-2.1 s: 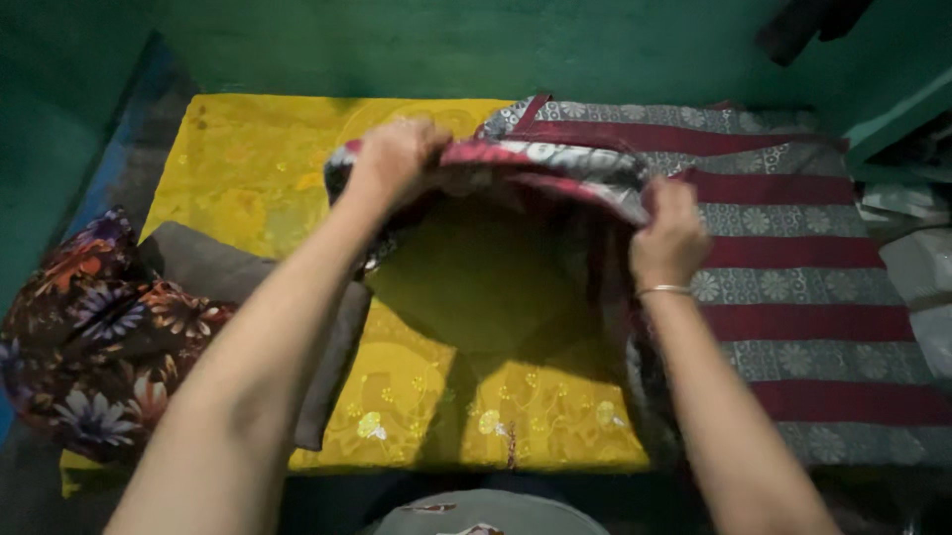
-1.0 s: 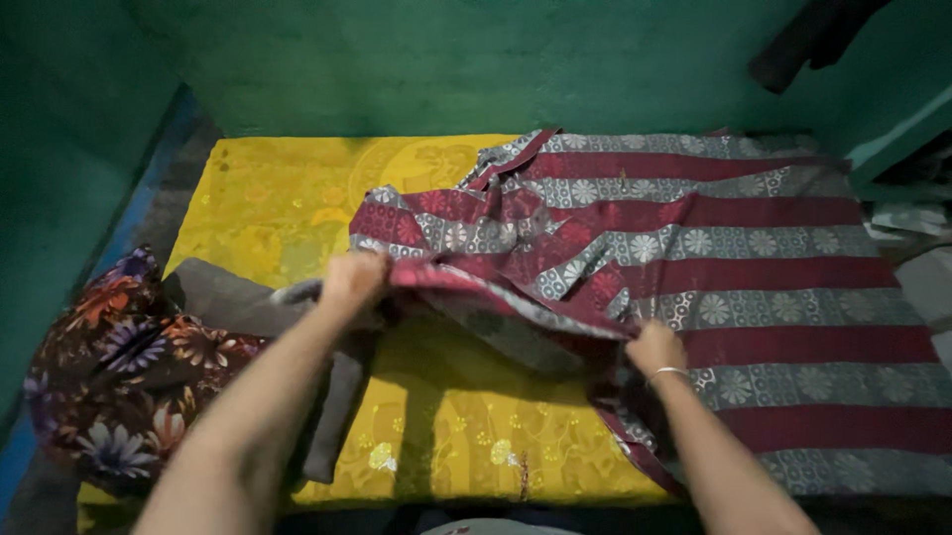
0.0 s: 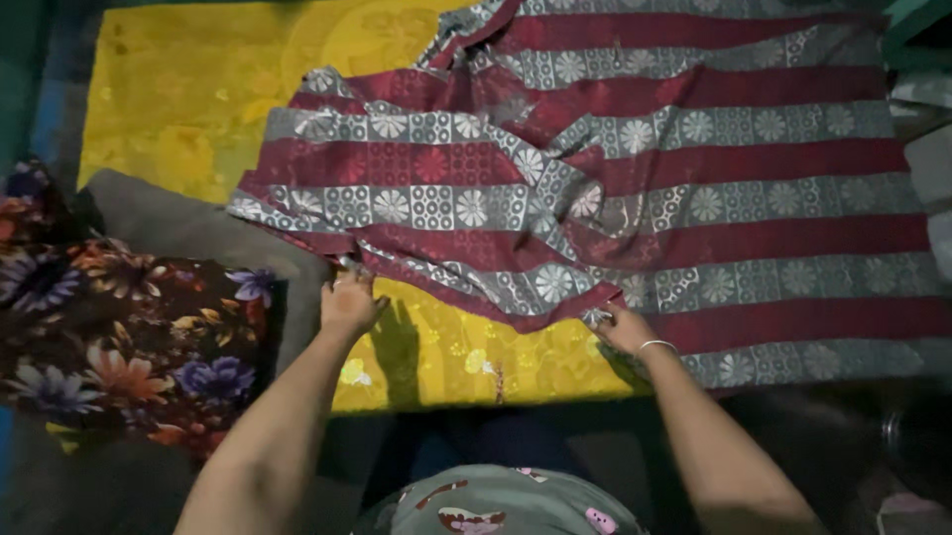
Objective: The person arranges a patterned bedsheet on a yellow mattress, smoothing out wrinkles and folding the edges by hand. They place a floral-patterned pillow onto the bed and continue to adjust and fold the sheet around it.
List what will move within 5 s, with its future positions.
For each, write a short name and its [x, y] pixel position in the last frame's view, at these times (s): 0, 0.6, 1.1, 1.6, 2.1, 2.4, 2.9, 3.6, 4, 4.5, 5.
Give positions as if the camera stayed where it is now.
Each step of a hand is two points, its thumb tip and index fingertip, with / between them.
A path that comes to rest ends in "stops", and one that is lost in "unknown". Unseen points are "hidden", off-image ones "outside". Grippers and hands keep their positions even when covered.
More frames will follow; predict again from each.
maroon and grey striped patterned bedsheet: [595, 186] [602, 199] [607, 194] [629, 216] [622, 219] [611, 224] [604, 225] [586, 207] [576, 194] [577, 168] [569, 142]
left hand: [388, 301]/[370, 271] [439, 337]/[420, 328] [519, 365]/[492, 319] [523, 361]/[519, 327] [477, 404]/[483, 392] [457, 408]/[461, 397] [429, 353]/[397, 340] [386, 332]/[364, 323] [446, 258]/[427, 233] [454, 152]/[441, 159] [476, 140]/[474, 124]
right hand: [594, 327]/[603, 311] [586, 307]/[588, 304] [555, 340]/[529, 332] [644, 361]/[632, 353] [676, 401]/[673, 380] [678, 399]/[680, 381] [653, 370]/[669, 344] [620, 343]/[633, 322] [605, 285]/[612, 252] [591, 193]/[594, 164] [599, 177]/[615, 133]

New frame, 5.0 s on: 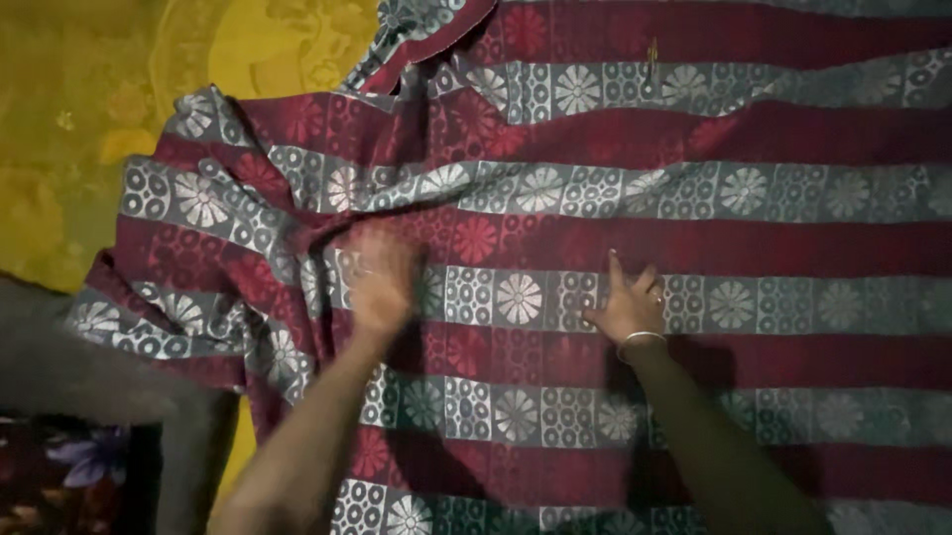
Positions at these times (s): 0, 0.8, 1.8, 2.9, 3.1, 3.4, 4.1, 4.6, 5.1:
maroon and grey striped patterned bedsheet: [543, 267] [551, 249] [554, 238] [553, 225] [554, 228] [553, 219] [541, 197] [548, 189] [515, 184]
left hand: [403, 262]/[402, 235] [456, 147]/[438, 122] [463, 175]/[479, 121] [464, 155]/[458, 131] [474, 149]/[463, 131] [463, 133]/[456, 124] [398, 63]/[359, 38] [426, 114]/[421, 109] [385, 120]/[370, 121]
right hand: [582, 316]/[617, 249] [589, 255]/[625, 166] [590, 243]/[636, 149] [600, 231]/[637, 139] [605, 230]/[642, 146] [607, 228]/[640, 171] [600, 238]/[654, 164] [634, 197]/[639, 193] [625, 191]/[632, 181]

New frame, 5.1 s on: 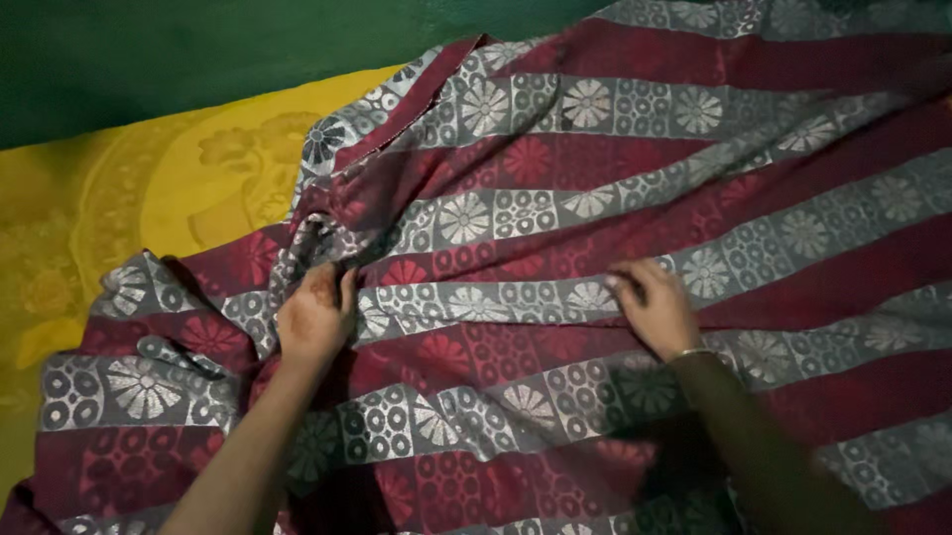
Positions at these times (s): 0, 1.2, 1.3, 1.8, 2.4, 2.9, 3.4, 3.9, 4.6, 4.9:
maroon and grey striped patterned bedsheet: [498, 305] [509, 308] [517, 310] [561, 327] [553, 365] [550, 358] [575, 332] [656, 341] [706, 324] [661, 308]
left hand: [351, 276]/[335, 280] [367, 301]/[343, 291] [378, 308]/[347, 288] [481, 361]/[449, 337] [524, 390]/[476, 363] [530, 383]/[493, 361] [561, 381]/[534, 358] [653, 395]/[614, 389] [881, 340]/[845, 323] [928, 327]/[889, 301]
right hand: [612, 283]/[615, 271] [573, 275]/[579, 231] [574, 274]/[580, 228] [657, 319]/[642, 283] [808, 209]/[811, 206] [778, 285]/[778, 241] [850, 307]/[862, 267] outside outside outside

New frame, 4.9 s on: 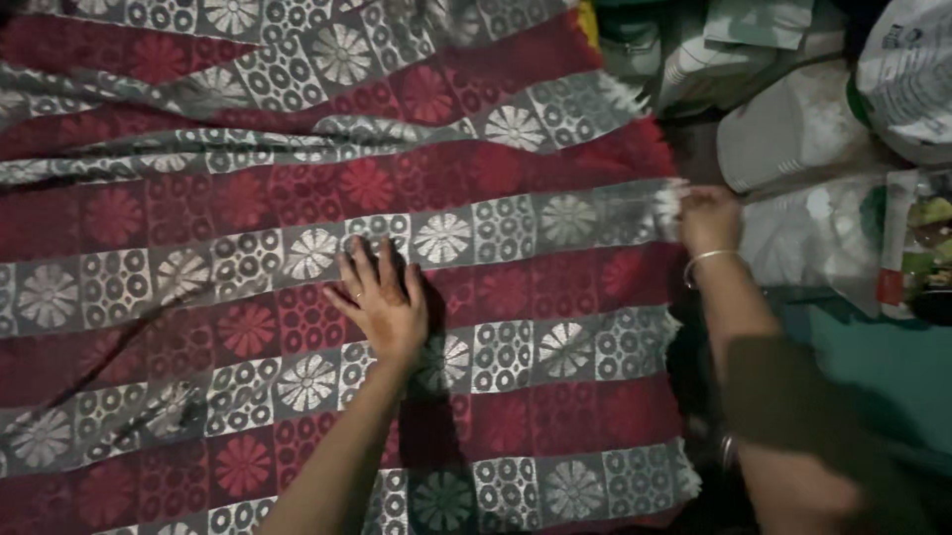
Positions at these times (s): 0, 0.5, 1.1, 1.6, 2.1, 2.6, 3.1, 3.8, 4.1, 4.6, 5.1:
maroon and grey striped patterned bedsheet: [178, 230] [172, 216] [149, 192] [160, 211] [138, 273] [87, 315] [98, 316] [145, 273] [187, 243] [194, 225] [192, 198]
left hand: [412, 269]/[383, 240] [424, 265]/[386, 231] [403, 347]/[387, 307] [329, 465]/[302, 404] [283, 526]/[288, 492] [266, 534]/[261, 500] [254, 524]/[247, 503] [96, 500]/[60, 488] [147, 436]/[106, 424] [305, 275]/[267, 237] [340, 220]/[262, 176]
right hand: [676, 194]/[692, 191] [633, 313]/[644, 310] [676, 333]/[684, 332] [659, 347]/[678, 336] [425, 413]/[423, 375] outside/[290, 498] [303, 483]/[301, 470] [323, 376]/[310, 334] [388, 294]/[406, 252] [448, 234]/[456, 173] [451, 197]/[463, 130]

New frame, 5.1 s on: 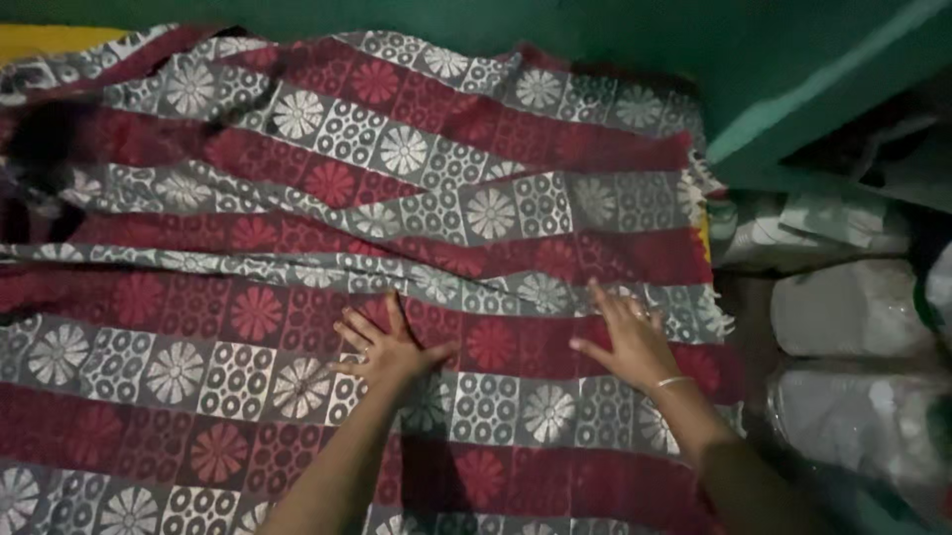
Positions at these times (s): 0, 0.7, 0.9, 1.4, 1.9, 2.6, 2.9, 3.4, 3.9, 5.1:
maroon and grey striped patterned bedsheet: [320, 312] [329, 297] [353, 285] [395, 282] [395, 275] [348, 298] [336, 295] [299, 304] [278, 334] [22, 446]
left hand: [455, 350]/[384, 294] [465, 226]/[456, 203] [452, 179]/[424, 163] [440, 116]/[422, 113] [464, 160]/[436, 115] [384, 221]/[366, 203] [354, 156]/[360, 169] [366, 290]/[342, 251] [179, 467]/[123, 450] outside
right hand: [572, 345]/[592, 280] [583, 247]/[578, 279] [613, 245]/[619, 250] [709, 206]/[693, 211] [649, 205]/[706, 199] [617, 236]/[645, 205] [594, 258]/[624, 227] [590, 256]/[616, 224] [426, 381]/[427, 336] outside

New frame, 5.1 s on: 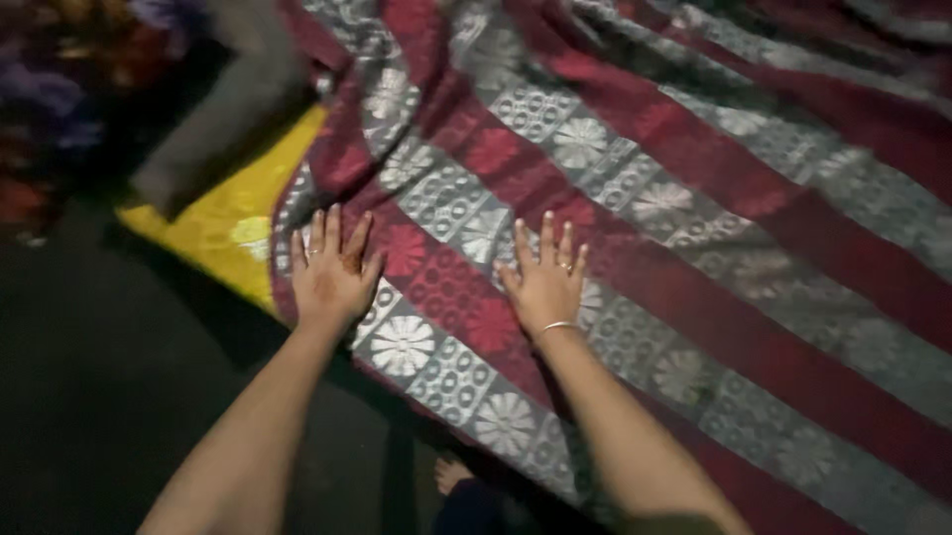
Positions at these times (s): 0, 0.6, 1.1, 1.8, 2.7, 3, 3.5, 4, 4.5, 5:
maroon and grey striped patterned bedsheet: [699, 208] [607, 139] [559, 98] [503, 19] outside outside outside outside outside [707, 91]
left hand: [382, 254]/[367, 209] [288, 172]/[292, 169] [290, 139]/[297, 148] [238, 76]/[265, 75] outside outside outside outside outside outside
right hand: [497, 266]/[520, 220] [477, 232]/[472, 167] [458, 237]/[457, 181] [242, 62]/[264, 72] outside outside outside outside outside [594, 144]/[613, 148]

